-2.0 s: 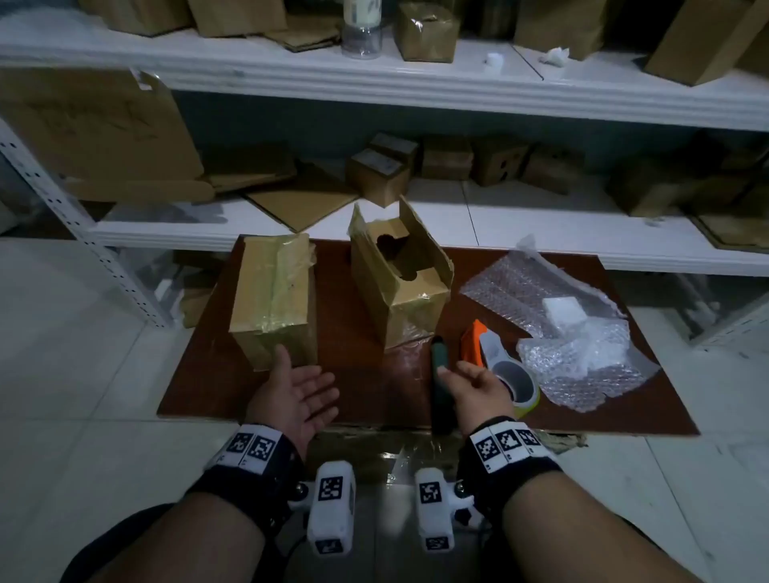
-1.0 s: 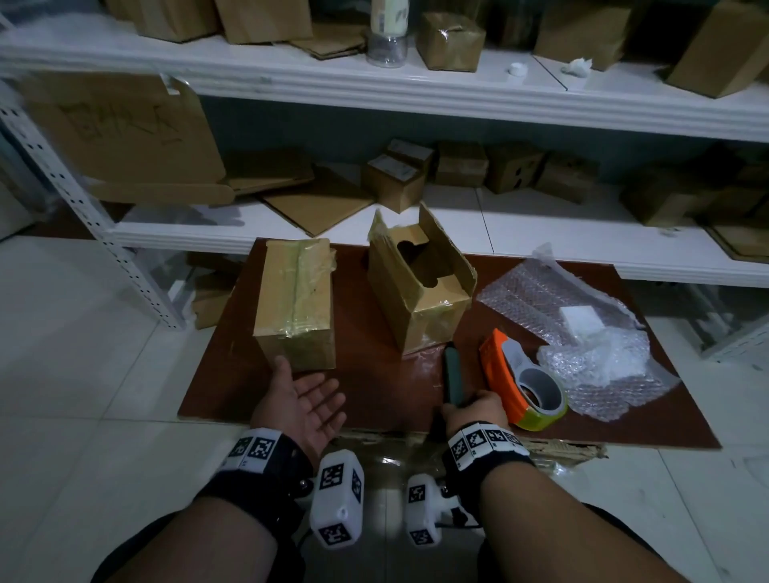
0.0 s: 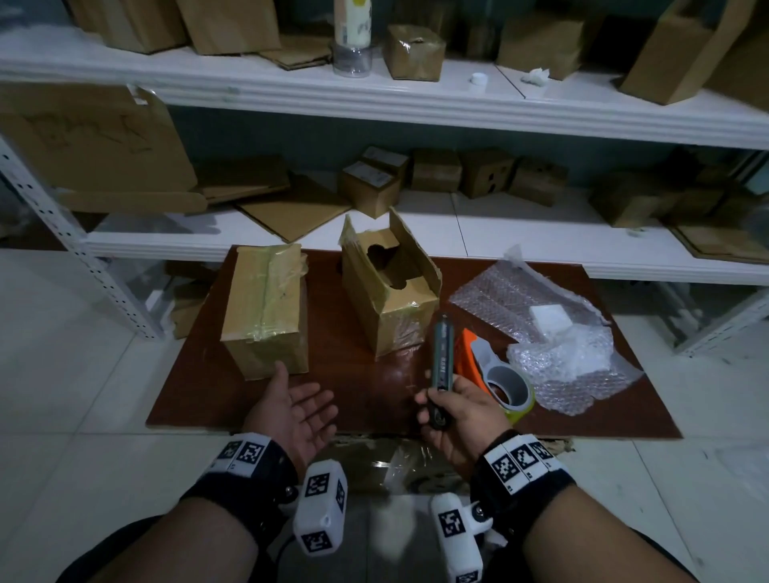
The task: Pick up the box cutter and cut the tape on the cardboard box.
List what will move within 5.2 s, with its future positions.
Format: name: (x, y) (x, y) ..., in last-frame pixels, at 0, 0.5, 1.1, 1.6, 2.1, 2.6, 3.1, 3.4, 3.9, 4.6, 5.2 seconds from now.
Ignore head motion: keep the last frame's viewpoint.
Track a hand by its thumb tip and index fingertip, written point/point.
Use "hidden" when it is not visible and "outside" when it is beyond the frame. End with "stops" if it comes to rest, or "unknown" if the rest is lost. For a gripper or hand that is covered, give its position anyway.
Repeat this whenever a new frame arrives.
dark green box cutter: (442, 370) (425, 366) (442, 362) (440, 365) (439, 365) (437, 360) (429, 355) (426, 348) (444, 352) (455, 359) (452, 358)
taped cardboard box: (266, 310) (266, 310) (266, 310) (266, 310) (266, 310) (266, 310) (266, 310) (277, 299) (288, 306) (328, 349) (345, 359)
left hand: (285, 361)/(324, 386) (287, 359)/(329, 384) (282, 360)/(326, 385) (283, 358)/(327, 382) (285, 358)/(328, 384) (282, 358)/(328, 383) (294, 329)/(311, 348) (292, 276)/(260, 263) (326, 328)/(294, 302) (311, 370)/(339, 339) (323, 379)/(349, 346)
right hand: (427, 389)/(425, 379) (420, 386)/(414, 390) (443, 371)/(427, 374) (438, 369)/(426, 374) (436, 371)/(420, 375) (435, 368)/(421, 380) (432, 352)/(404, 367) (423, 347)/(402, 363) (440, 354)/(426, 379) (445, 362)/(435, 380) (442, 361)/(429, 383)

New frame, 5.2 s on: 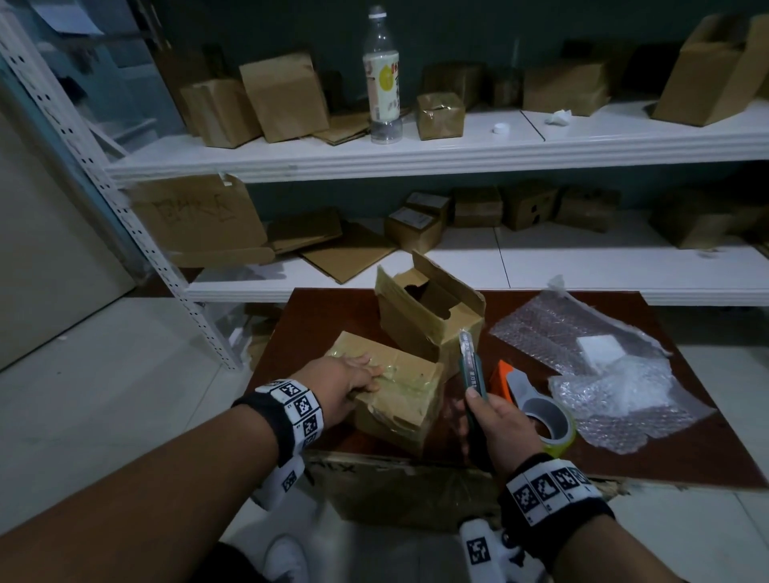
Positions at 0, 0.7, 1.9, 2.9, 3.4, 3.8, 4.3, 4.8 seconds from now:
dark green box cutter: (473, 387) (450, 392) (463, 408) (461, 428) (460, 446) (480, 397) (448, 394) (458, 392)
taped cardboard box: (384, 388) (380, 389) (383, 384) (383, 385) (382, 386) (381, 384) (356, 378) (388, 391)
left hand: (359, 404)/(384, 375) (388, 419)/(383, 375) (394, 406)/(393, 356) (395, 405)/(393, 356) (395, 404)/(393, 355) (399, 401)/(381, 352) (358, 376)/(340, 354) (378, 378)/(373, 386)
right hand: (465, 390)/(454, 411) (450, 390)/(436, 414) (465, 404)/(464, 440) (465, 430)/(470, 468) (467, 449)/(480, 487) (479, 397)/(476, 434) (444, 394)/(436, 420) (454, 393)/(441, 418)

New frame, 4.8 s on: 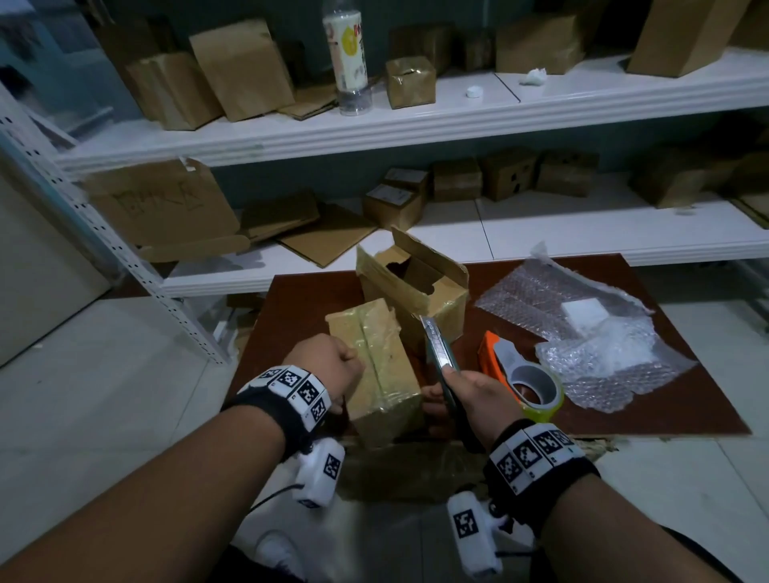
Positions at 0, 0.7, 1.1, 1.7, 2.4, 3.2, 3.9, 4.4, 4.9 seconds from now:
dark green box cutter: (445, 365) (447, 380) (424, 379) (415, 372) (417, 388) (446, 369) (373, 337) (304, 320) (311, 323)
taped cardboard box: (375, 370) (350, 358) (347, 359) (344, 357) (343, 359) (343, 360) (328, 360) (325, 363) (320, 360)
left hand: (363, 358)/(358, 367) (356, 352)/(350, 324) (355, 354)/(345, 320) (355, 356)/(346, 321) (356, 355)/(346, 322) (355, 355)/(344, 320) (270, 346)/(254, 337) (273, 339)/(277, 333) (272, 335)/(283, 335)
right hand: (441, 367)/(430, 393) (446, 376)/(439, 396) (427, 380)/(417, 391) (417, 373)/(406, 383) (420, 392)/(414, 409) (448, 373)/(442, 388) (371, 346)/(369, 345) (298, 324)/(312, 323) (305, 330)/(320, 328)

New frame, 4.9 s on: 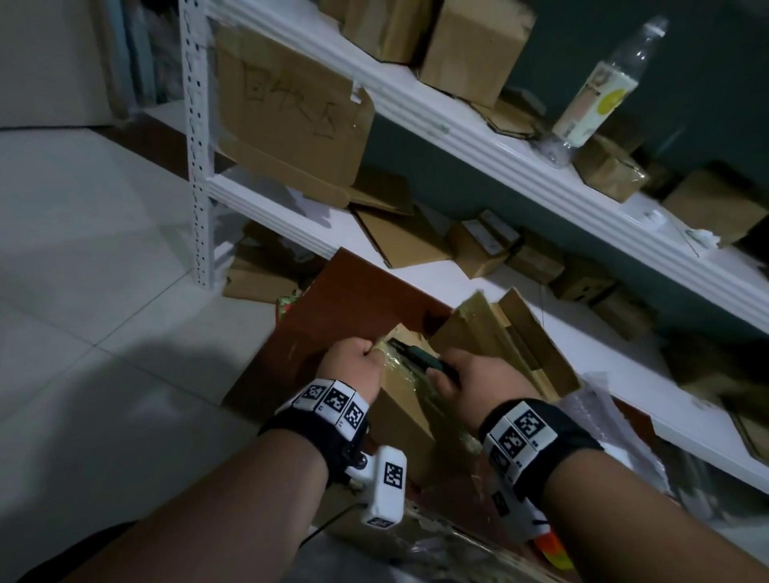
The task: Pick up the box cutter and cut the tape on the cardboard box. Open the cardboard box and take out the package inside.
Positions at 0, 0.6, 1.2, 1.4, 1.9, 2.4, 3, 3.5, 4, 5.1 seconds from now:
dark green box cutter: (433, 363) (424, 361) (424, 363) (426, 363) (448, 391) (486, 420) (523, 451) (544, 468) (603, 435) (479, 463)
taped cardboard box: (412, 403) (411, 403) (410, 407) (412, 408) (418, 406) (424, 413) (438, 413) (439, 415) (431, 396) (410, 385)
left hand: (375, 346)/(375, 345) (376, 350)/(374, 374) (379, 351)/(377, 373) (385, 355)/(376, 376) (383, 355)/(373, 370) (396, 356)/(402, 307) (430, 378)/(431, 351) (429, 378)/(431, 352) (417, 365)/(412, 338) (397, 358)/(389, 334)
right hand: (427, 369)/(435, 372) (421, 367)/(428, 374) (426, 366)/(434, 373) (426, 366)/(434, 372) (451, 394)/(459, 399) (488, 420)/(495, 424) (527, 454)/(527, 449) (549, 474)/(535, 448) (597, 447)/(598, 460) (474, 475)/(475, 467)

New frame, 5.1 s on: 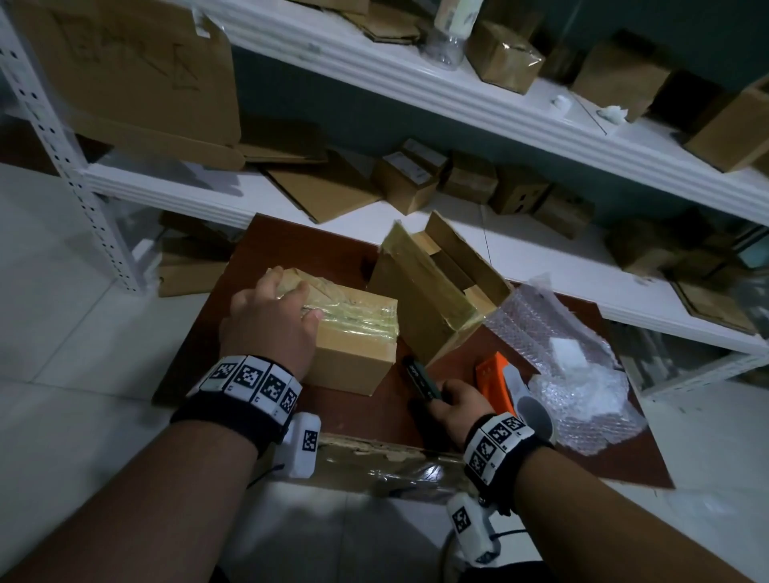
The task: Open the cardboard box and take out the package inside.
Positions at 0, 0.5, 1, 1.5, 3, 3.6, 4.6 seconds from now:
dark green box cutter: (427, 387) (422, 401) (435, 413) stops
left hand: (315, 309)/(306, 286) (316, 308)/(305, 286) (304, 304)/(304, 289) (328, 364)/(312, 303) (350, 356)/(308, 302) (289, 305)/(302, 291) (311, 344)/(291, 290)
right hand: (425, 399)/(428, 391) (430, 408)/(434, 397) (419, 358)/(430, 365) (358, 380)/(369, 315) (354, 360)/(371, 359) (358, 358)/(369, 362) (324, 347)/(365, 353)

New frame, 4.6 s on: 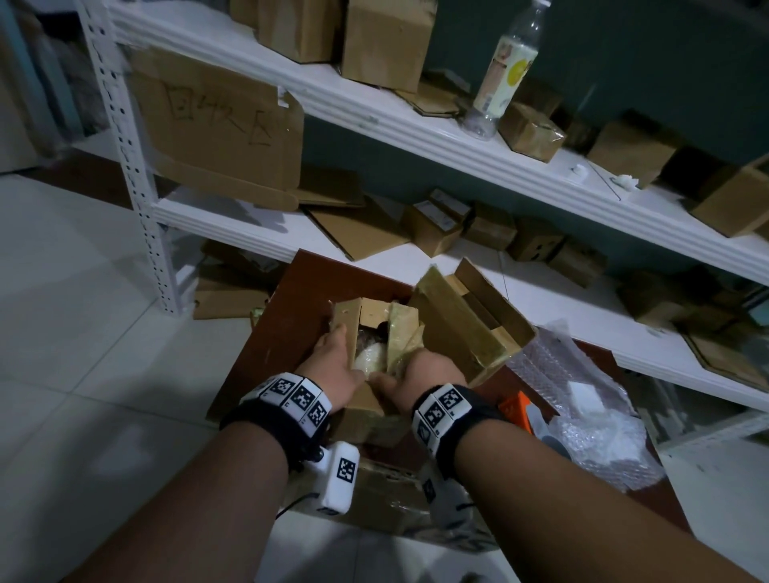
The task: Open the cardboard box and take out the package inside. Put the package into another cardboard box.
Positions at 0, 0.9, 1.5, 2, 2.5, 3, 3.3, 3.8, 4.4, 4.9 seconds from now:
taped cardboard box: (375, 368) (380, 371) (373, 372) (369, 371) (386, 370) (391, 368) (390, 368) (392, 368) (393, 366) (380, 355)
white item in clear plastic package: (370, 356) (370, 356) (370, 356) (371, 361) (439, 342) (561, 385) (546, 413) (552, 397) stops
left hand: (359, 371)/(341, 321) (358, 368)/(342, 324) (362, 374)/(339, 320) (360, 372)/(338, 317) (364, 370)/(339, 316) (364, 376)/(336, 320) (363, 374)/(335, 321) (366, 375)/(338, 318) (385, 352)/(367, 307) (360, 362)/(363, 334)
right hand: (373, 375)/(407, 382) (417, 367)/(403, 383) (392, 360)/(388, 328) (381, 373)/(375, 347) (475, 326)/(482, 330) (593, 401)/(596, 399) (580, 431)/(579, 421) (591, 412)/(579, 433) (450, 347)/(431, 350) (400, 406)/(389, 359)

